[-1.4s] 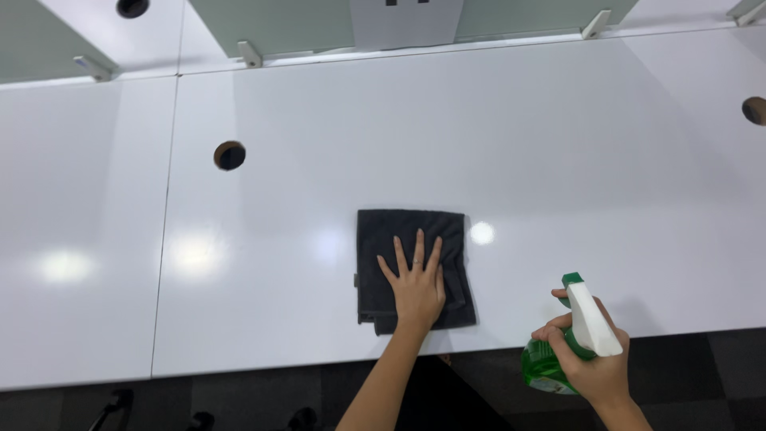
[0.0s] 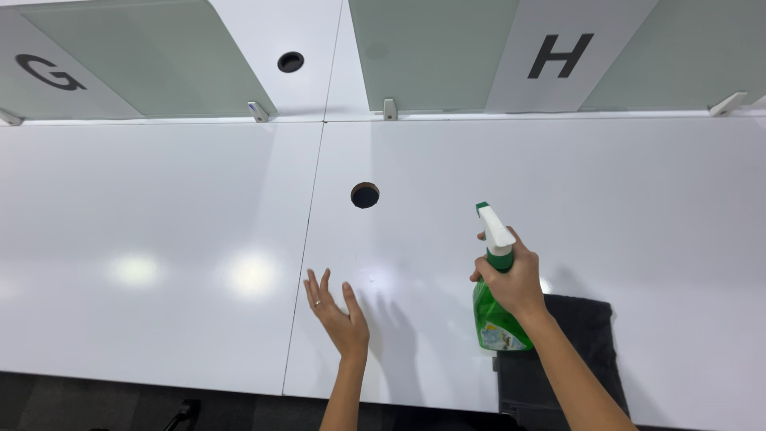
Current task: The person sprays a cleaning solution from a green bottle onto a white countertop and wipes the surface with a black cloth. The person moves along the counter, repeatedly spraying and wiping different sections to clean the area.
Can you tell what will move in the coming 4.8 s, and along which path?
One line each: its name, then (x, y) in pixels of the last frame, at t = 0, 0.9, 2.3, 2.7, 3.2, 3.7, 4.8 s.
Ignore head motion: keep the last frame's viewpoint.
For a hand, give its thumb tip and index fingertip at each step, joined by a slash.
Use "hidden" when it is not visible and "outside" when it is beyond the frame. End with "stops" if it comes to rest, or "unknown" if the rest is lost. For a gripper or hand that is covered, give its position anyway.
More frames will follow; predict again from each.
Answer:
black folded cloth: (560, 359) (509, 295) (425, 271) (450, 201) (459, 150) (466, 137) (460, 131)
green spray bottle: (500, 291) (587, 351) (579, 318) (609, 316) (620, 282) (624, 282) (619, 295)
left hand: (347, 285)/(330, 271) (539, 303)/(530, 266) (460, 273)/(449, 241) (480, 207)/(469, 179) (485, 160)/(473, 135) (476, 151)/(477, 127) (472, 140)/(472, 118)
right hand: (481, 261)/(481, 238) (574, 319)/(580, 294) (567, 295)/(573, 270) (606, 295)/(619, 271) (612, 267)/(630, 242) (617, 267)/(635, 245) (614, 280)/(627, 259)

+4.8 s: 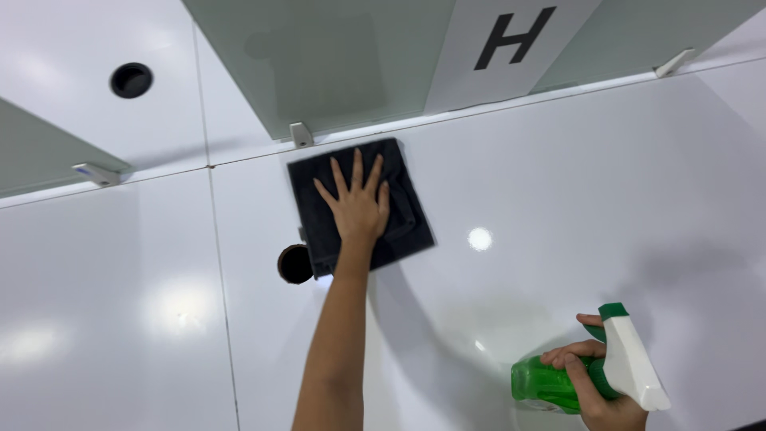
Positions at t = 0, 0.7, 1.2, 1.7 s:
black folded cloth: (358, 207) (355, 259) (360, 391) outside
green spray bottle: (580, 375) (565, 388) (567, 411) (565, 404)
left hand: (385, 183)/(379, 156) (382, 243)/(376, 214) (389, 371)/(382, 339) (312, 422)/(310, 389)
right hand: (572, 355)/(581, 326) (550, 366)/(560, 336) (546, 393)/(550, 347) (549, 382)/(551, 335)

